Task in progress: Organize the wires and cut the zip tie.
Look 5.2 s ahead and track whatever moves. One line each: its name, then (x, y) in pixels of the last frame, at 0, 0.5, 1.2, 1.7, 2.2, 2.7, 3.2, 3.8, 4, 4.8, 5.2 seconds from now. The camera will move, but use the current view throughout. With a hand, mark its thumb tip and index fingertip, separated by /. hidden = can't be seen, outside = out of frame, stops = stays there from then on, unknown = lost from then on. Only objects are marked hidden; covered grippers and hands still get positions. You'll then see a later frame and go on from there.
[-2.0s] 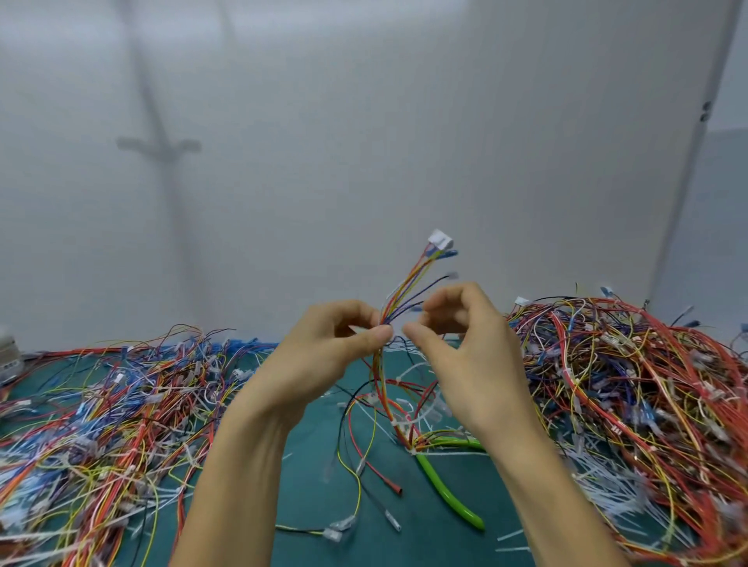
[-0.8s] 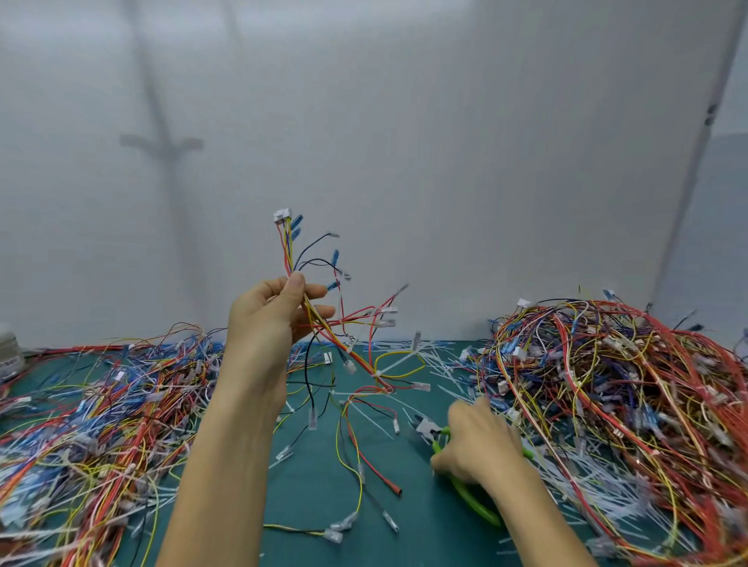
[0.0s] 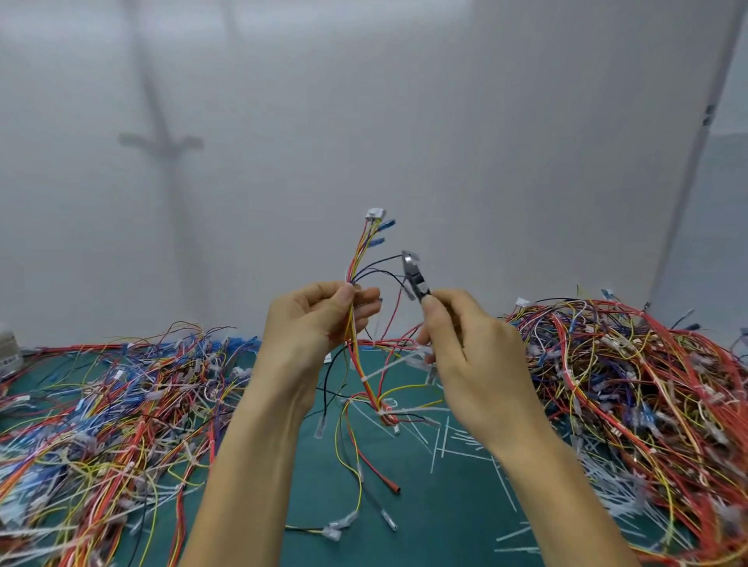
multicolored wire harness: (354, 347) (375, 330) (386, 328) (389, 331) (383, 335) (362, 335) (367, 348) (383, 353) (378, 354) stops
green-handled wire cutters: (425, 298) (405, 314) (413, 321) (413, 320) (435, 329) (444, 312) (429, 323) (456, 313) (459, 314) (459, 348) (460, 351)
left hand: (350, 288)/(364, 292) (365, 285)/(375, 284) (372, 284)/(370, 288) (379, 288)/(376, 292) (371, 289)/(380, 290) (342, 286)/(344, 279) (364, 293)/(370, 290) (395, 329)/(370, 248) (396, 326)/(360, 252) (389, 331)/(358, 268) (391, 332)/(364, 267)
right hand: (426, 296)/(412, 311) (404, 304)/(398, 348) (410, 307)/(406, 354) (407, 308)/(402, 345) (426, 285)/(410, 332) (424, 290)/(419, 314) (385, 354)/(410, 333) (410, 328)/(427, 317) (422, 316)/(434, 319) (425, 347)/(427, 347) (425, 347)/(432, 356)

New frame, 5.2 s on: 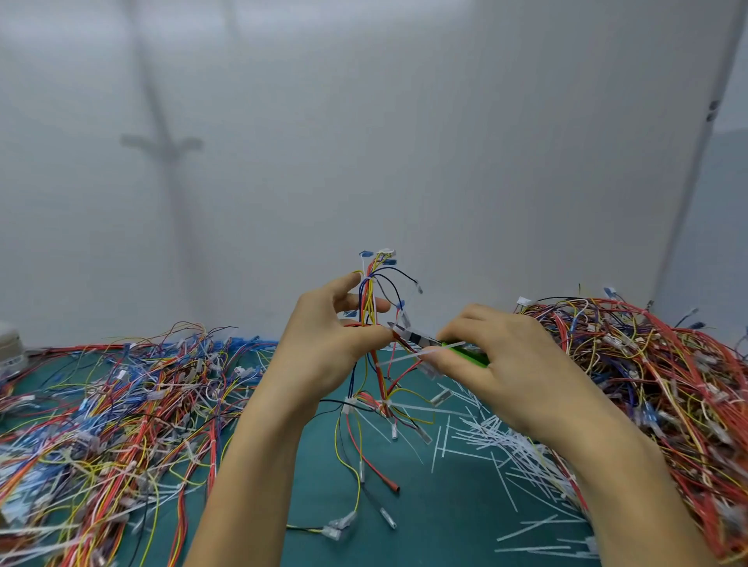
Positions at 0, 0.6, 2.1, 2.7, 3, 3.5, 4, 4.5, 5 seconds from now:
multicolored wire harness: (376, 359) (371, 354) (403, 303) (397, 346) (400, 311) (395, 335) (379, 333) (384, 339) (385, 343)
green-handled wire cutters: (456, 351) (434, 326) (460, 306) (438, 308) (442, 319) (434, 315) (407, 313) (407, 320) (406, 324)
left hand: (389, 332)/(363, 266) (382, 325)/(351, 268) (316, 268)/(344, 305) (407, 306)/(407, 305) (403, 321)/(385, 298) (404, 313)/(374, 289) (366, 290)/(345, 279) (374, 301)/(357, 287) (376, 307)/(358, 290)
right hand: (423, 346)/(430, 355) (423, 326)/(432, 343) (427, 311)/(432, 320) (400, 308)/(403, 312) (406, 307)/(413, 321) (405, 304)/(400, 317) (410, 301)/(415, 349) (411, 312)/(427, 357) (413, 317)/(429, 363)

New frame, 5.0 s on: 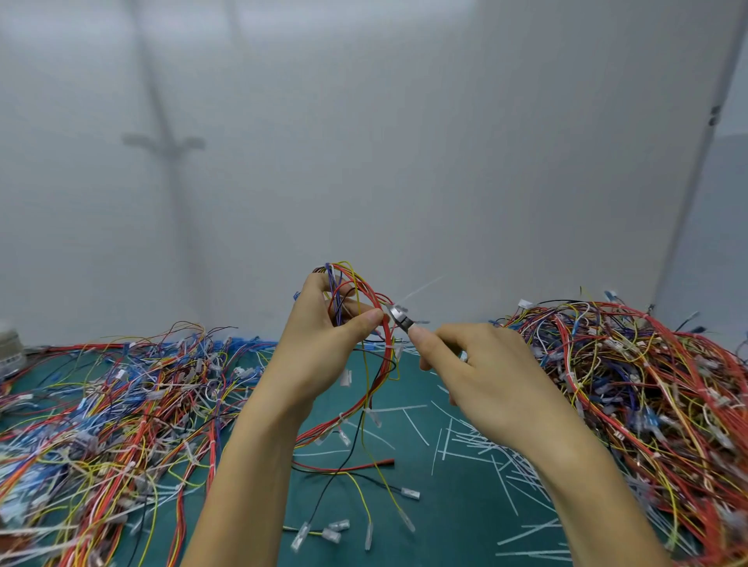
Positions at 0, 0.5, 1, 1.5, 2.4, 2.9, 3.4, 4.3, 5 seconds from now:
multicolored wire harness: (387, 345) (385, 343) (386, 346) (393, 349) (408, 356) (394, 343) (385, 343) (386, 348) (400, 320)
green-handled wire cutters: (409, 326) (409, 335) (428, 363) (437, 326) (450, 310) (443, 307) (414, 342) (416, 341) (424, 328)
left hand: (378, 309)/(360, 292) (375, 308)/(361, 288) (377, 313)/(364, 291) (385, 300)/(376, 300) (407, 307)/(413, 325) (398, 303)/(396, 299) (379, 297)/(381, 289) (384, 302)/(390, 305) (390, 315)/(393, 291)
right hand: (416, 320)/(431, 366) (413, 318)/(421, 378) (418, 319)/(419, 385) (388, 327)/(402, 336) (402, 315)/(421, 311) (409, 314)/(407, 301) (413, 314)/(407, 370) (414, 310)/(413, 367) (390, 327)/(403, 342)

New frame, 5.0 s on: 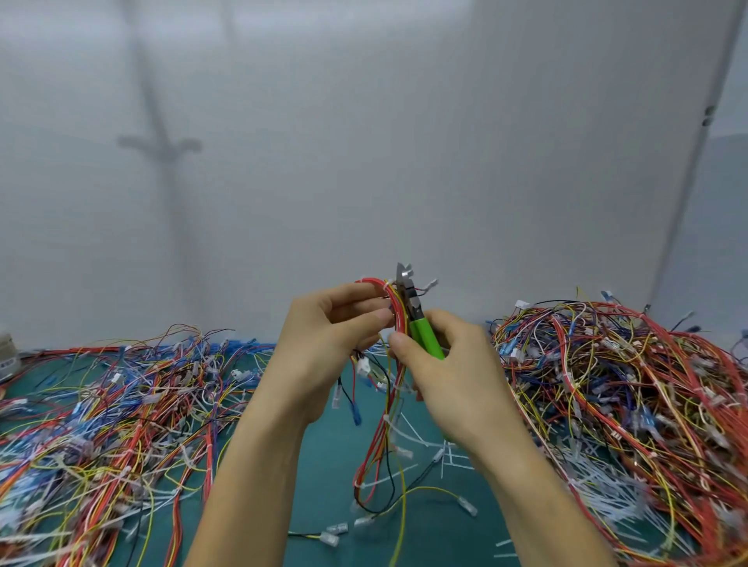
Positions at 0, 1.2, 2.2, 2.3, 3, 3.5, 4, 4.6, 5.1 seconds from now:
multicolored wire harness: (397, 321) (428, 324) (421, 313) (417, 310) (379, 331) (399, 327) (379, 320) (370, 315) (375, 314)
green-handled wire cutters: (421, 330) (469, 307) (459, 315) (456, 314) (435, 339) (464, 315) (465, 310) (403, 339) (403, 340)
left hand: (387, 317)/(389, 293) (368, 307)/(366, 301) (457, 368)/(447, 339) (457, 356)/(450, 328) (383, 306)/(389, 302) (417, 334)/(407, 326) (395, 320)/(387, 305) (376, 314)/(376, 292) (386, 312)/(384, 293)
right hand: (387, 329)/(400, 344) (439, 297)/(433, 296) (422, 309)/(427, 312) (422, 309)/(427, 312) (405, 348)/(407, 346) (420, 322)/(437, 320) (438, 278)/(431, 309) (400, 323)/(404, 380) (401, 322)/(412, 375)

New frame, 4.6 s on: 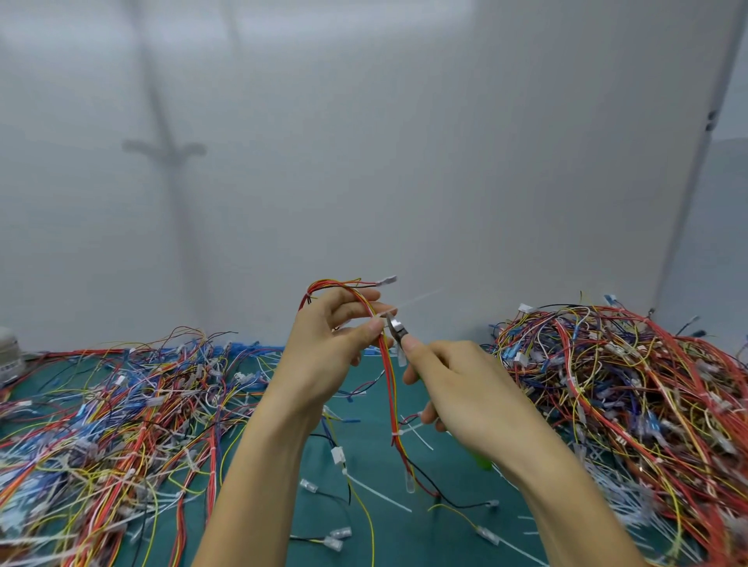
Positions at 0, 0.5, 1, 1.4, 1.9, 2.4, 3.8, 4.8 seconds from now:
multicolored wire harness: (374, 319) (379, 318) (377, 319) (395, 320) (398, 283) (399, 282) (354, 290) (352, 290)
green-handled wire cutters: (407, 344) (407, 344) (414, 338) (435, 344) (472, 322) (469, 323) (403, 349) (403, 368)
left hand: (380, 318)/(380, 297) (390, 317)/(388, 297) (384, 320)/(381, 302) (387, 303)/(389, 309) (378, 405)/(341, 445) (350, 364)/(340, 377) (375, 316)/(376, 308) (376, 324)/(377, 312)
right hand: (404, 328)/(408, 384) (406, 326)/(416, 380) (413, 320)/(414, 380) (400, 347)/(402, 361) (441, 314)/(436, 316) (436, 318)/(431, 321) (402, 330)/(408, 387) (394, 331)/(407, 392)

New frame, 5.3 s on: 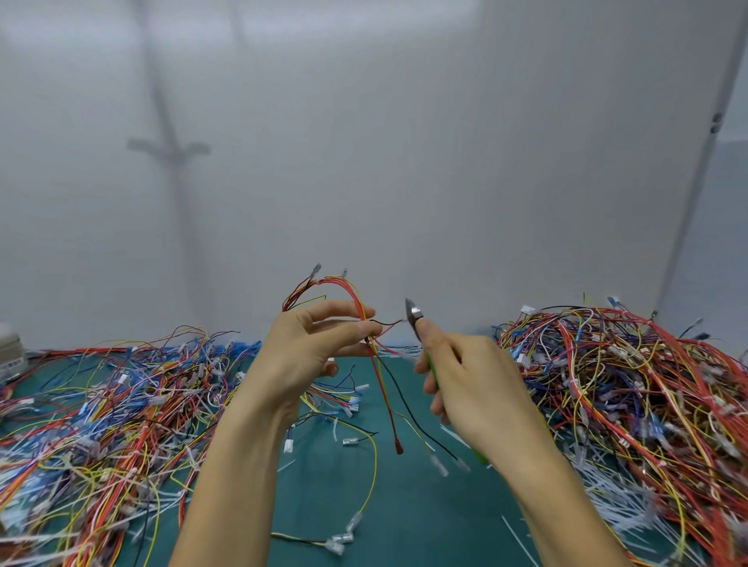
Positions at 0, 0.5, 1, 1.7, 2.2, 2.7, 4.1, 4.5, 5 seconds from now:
multicolored wire harness: (351, 292) (384, 299) (386, 293) (383, 296) (376, 333) (378, 380) (374, 380) (392, 374) (379, 374)
green-handled wire cutters: (427, 345) (451, 340) (468, 336) (464, 335) (438, 367) (403, 341) (411, 345) (451, 375) (455, 423)
left hand: (375, 324)/(376, 317) (388, 342)/(411, 344) (326, 425)/(363, 404) (362, 366)/(367, 375) (364, 303)/(372, 318) (379, 304)/(381, 311) (372, 329)/(374, 331) (389, 358)/(369, 411) (345, 393)/(351, 397)
right hand: (418, 313)/(422, 375) (410, 344)/(416, 355) (438, 335)/(437, 343) (436, 340)/(435, 346) (409, 349)/(432, 356) (407, 330)/(413, 376) (415, 330)/(422, 384) (423, 364)/(456, 388) (455, 431)/(471, 440)

